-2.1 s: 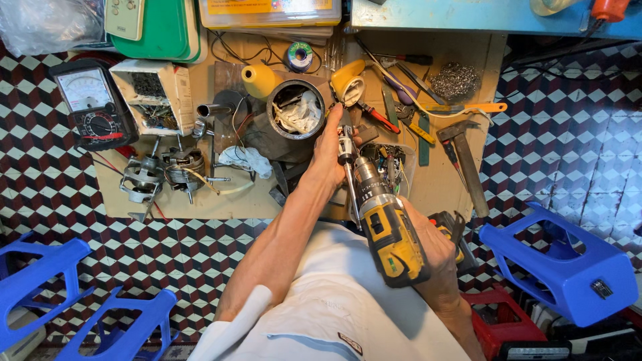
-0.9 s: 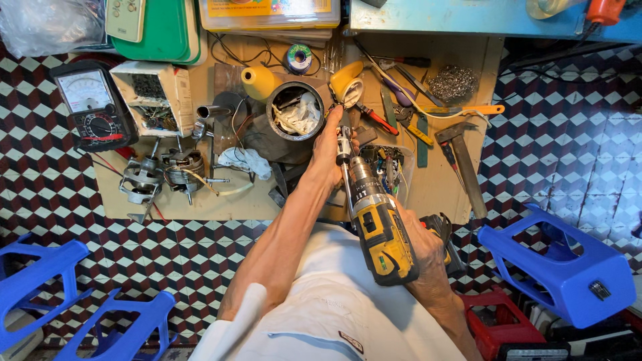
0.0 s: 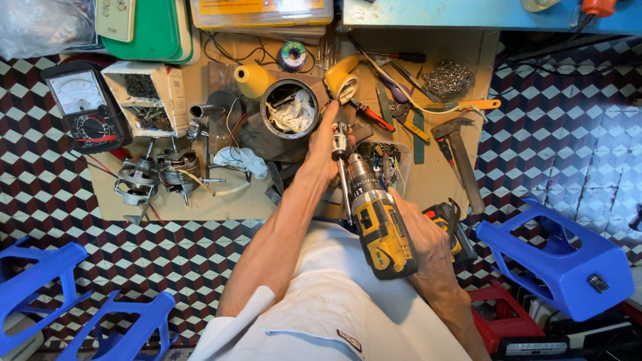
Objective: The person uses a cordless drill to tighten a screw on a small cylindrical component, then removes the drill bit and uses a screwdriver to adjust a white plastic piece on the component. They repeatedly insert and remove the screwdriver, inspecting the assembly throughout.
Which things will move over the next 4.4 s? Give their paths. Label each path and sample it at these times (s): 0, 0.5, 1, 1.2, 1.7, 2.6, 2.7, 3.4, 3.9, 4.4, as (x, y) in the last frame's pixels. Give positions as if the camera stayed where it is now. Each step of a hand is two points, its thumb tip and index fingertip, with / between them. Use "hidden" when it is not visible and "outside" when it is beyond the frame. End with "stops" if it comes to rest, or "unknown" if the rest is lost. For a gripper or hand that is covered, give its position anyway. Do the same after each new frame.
yellow and black cordless drill: (381, 227) (419, 221) (412, 217) (410, 216) (395, 229) (383, 231) (382, 231) (381, 232) stops
right hand: (381, 237)/(393, 192) (398, 239)/(398, 224) (391, 245)/(393, 226) (389, 245)/(393, 222) (382, 239)/(395, 205) (383, 236)/(398, 189) (380, 238)/(396, 191) (375, 238)/(391, 198) stops

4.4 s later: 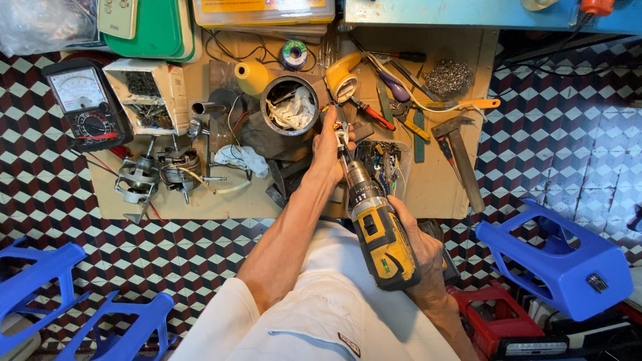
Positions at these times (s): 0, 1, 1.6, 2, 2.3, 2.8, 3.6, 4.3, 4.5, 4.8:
yellow and black cordless drill: (381, 236) (405, 239) (445, 208) (433, 210) (440, 220) (426, 224) (396, 212) (395, 210) (396, 207) (401, 199)
small cylindrical metal motor: (337, 118) (336, 120) (332, 120) (334, 119) (332, 118) (327, 117) (323, 116) (326, 118) stops
metal shaft with white plastic coupling: (343, 153) (338, 160) (333, 162) (333, 161) (332, 160) (329, 153) (328, 144) (333, 146) (336, 144) (338, 144)
left hand: (330, 107)/(346, 125) (327, 107)/(342, 118) (321, 111)/(350, 118) (324, 111)/(341, 115) (322, 110)/(341, 118) (315, 113)/(337, 120) (313, 115)/(339, 120) (311, 115)/(345, 119) (317, 112)/(346, 119) (316, 114)/(345, 121)
right hand: (377, 239)/(395, 201) (384, 236)/(395, 215) (418, 217)/(420, 206) (404, 220)/(405, 210) (412, 228)/(413, 220) (399, 237)/(405, 224) (377, 225)/(399, 188) (383, 230)/(407, 179) (387, 230)/(410, 175) (383, 218)/(402, 175)

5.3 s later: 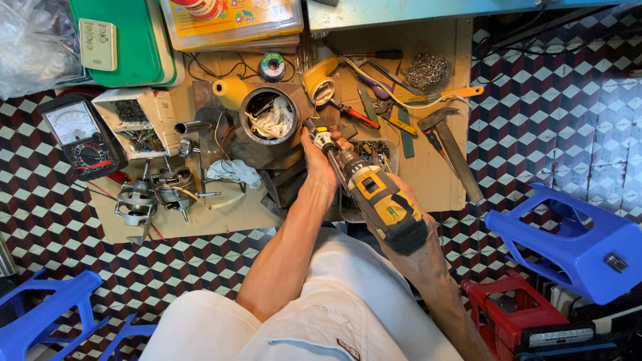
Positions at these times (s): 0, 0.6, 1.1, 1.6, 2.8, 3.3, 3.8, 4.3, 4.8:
yellow and black cordless drill: (384, 202) (383, 205) (382, 205) (383, 208) (422, 231) (454, 160) (426, 153) stops
metal shaft with white plastic coupling: (329, 151) (329, 152) (329, 152) (329, 155) (325, 156) (326, 167) (348, 158) (358, 153) (361, 154)
left hand: (302, 127)/(330, 130) (302, 126)/(330, 130) (304, 126)/(331, 130) (303, 126)/(332, 133) (303, 126)/(326, 136) (304, 128)/(334, 141) (315, 126)/(339, 134) (327, 121)/(343, 120) (330, 120)/(344, 124)
right hand: (365, 217)/(373, 184) (365, 220)/(375, 187) (364, 220)/(376, 186) (366, 221)/(378, 190) (401, 242)/(414, 217) (444, 165)/(441, 156) (352, 171)/(366, 154) (350, 160)/(359, 148) (356, 160)/(368, 153)

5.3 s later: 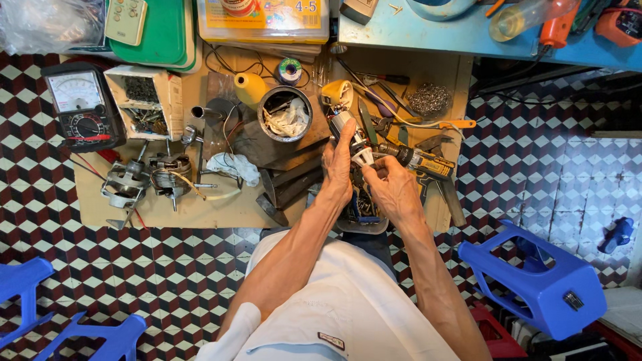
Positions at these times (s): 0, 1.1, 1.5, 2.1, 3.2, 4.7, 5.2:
small cylindrical metal motor: (342, 123) (340, 124) (340, 125) (341, 129) (340, 125) (331, 136) (329, 136)
metal shaft with white plastic coupling: (367, 162) (370, 166) (370, 164) (365, 163) (365, 169) (370, 185) (373, 188)
left hand: (350, 125)/(354, 131) (344, 122)/(352, 135) (338, 119)/(348, 132) (340, 123)/(350, 135) (344, 124)/(352, 140) (322, 124)/(335, 135) (323, 128)/(330, 136)
right hand: (366, 169)/(374, 171) (369, 180)/(382, 172) (372, 181)/(385, 175) (355, 166)/(373, 153) (356, 141)/(359, 150) (373, 156)/(360, 158) (378, 160)/(363, 162)

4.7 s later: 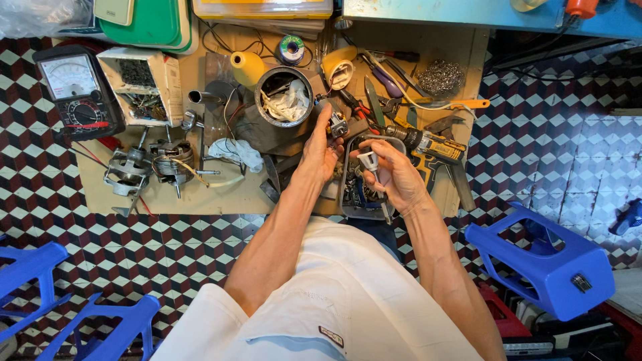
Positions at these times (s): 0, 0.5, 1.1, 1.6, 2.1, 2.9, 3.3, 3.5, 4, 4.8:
small cylindrical metal motor: (334, 121) (332, 122) (328, 121) (328, 118) (328, 114) (322, 106) stops
metal shaft with white plastic coupling: (374, 173) (378, 176) (377, 181) (373, 179) (373, 180) (384, 170) (398, 174) (403, 172) (417, 167) (440, 157)
left hand: (325, 109)/(338, 119) (326, 112)/(333, 121) (326, 123)/(327, 139) (323, 124)/(323, 137) (318, 120)/(323, 132) (365, 85)/(369, 74) outside (422, 38)/(420, 30) (328, 79)/(326, 71) outside
right hand: (377, 144)/(364, 145) (383, 147)/(367, 149) (383, 152)/(371, 158) (379, 150)/(359, 151) (379, 151)/(358, 151) (396, 142)/(374, 140) (412, 148)/(389, 147) (416, 145)/(394, 146) (429, 140)/(405, 141) (451, 129)/(425, 131)

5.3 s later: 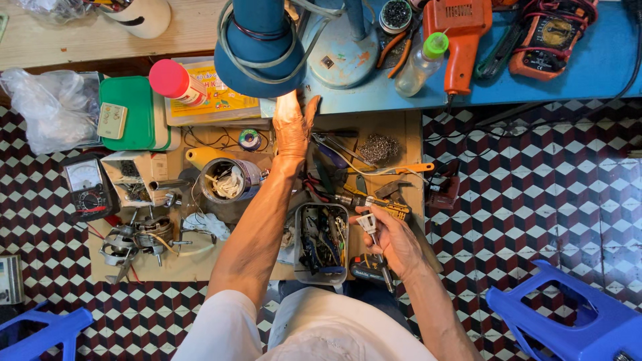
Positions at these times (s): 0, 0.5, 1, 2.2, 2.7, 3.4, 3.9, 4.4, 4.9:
metal shaft with white plastic coupling: (372, 234) (364, 215) (297, 215) (272, 157) (256, 130) (258, 134) (257, 136) (262, 141) (261, 140)
left hand: (317, 97)/(298, 75) (321, 182)/(317, 170) (288, 232)/(290, 221) (258, 162)/(253, 140) (260, 138)/(268, 127) (264, 141)/(265, 131) (252, 134)/(260, 130) stops
right hand: (377, 208)/(359, 209) (375, 188)/(354, 190) (322, 197)/(309, 185) (297, 154)/(294, 143) (285, 140)/(284, 129) (277, 146)/(282, 128) (273, 148)/(277, 131) (276, 155)/(283, 139) (276, 156)/(283, 138)

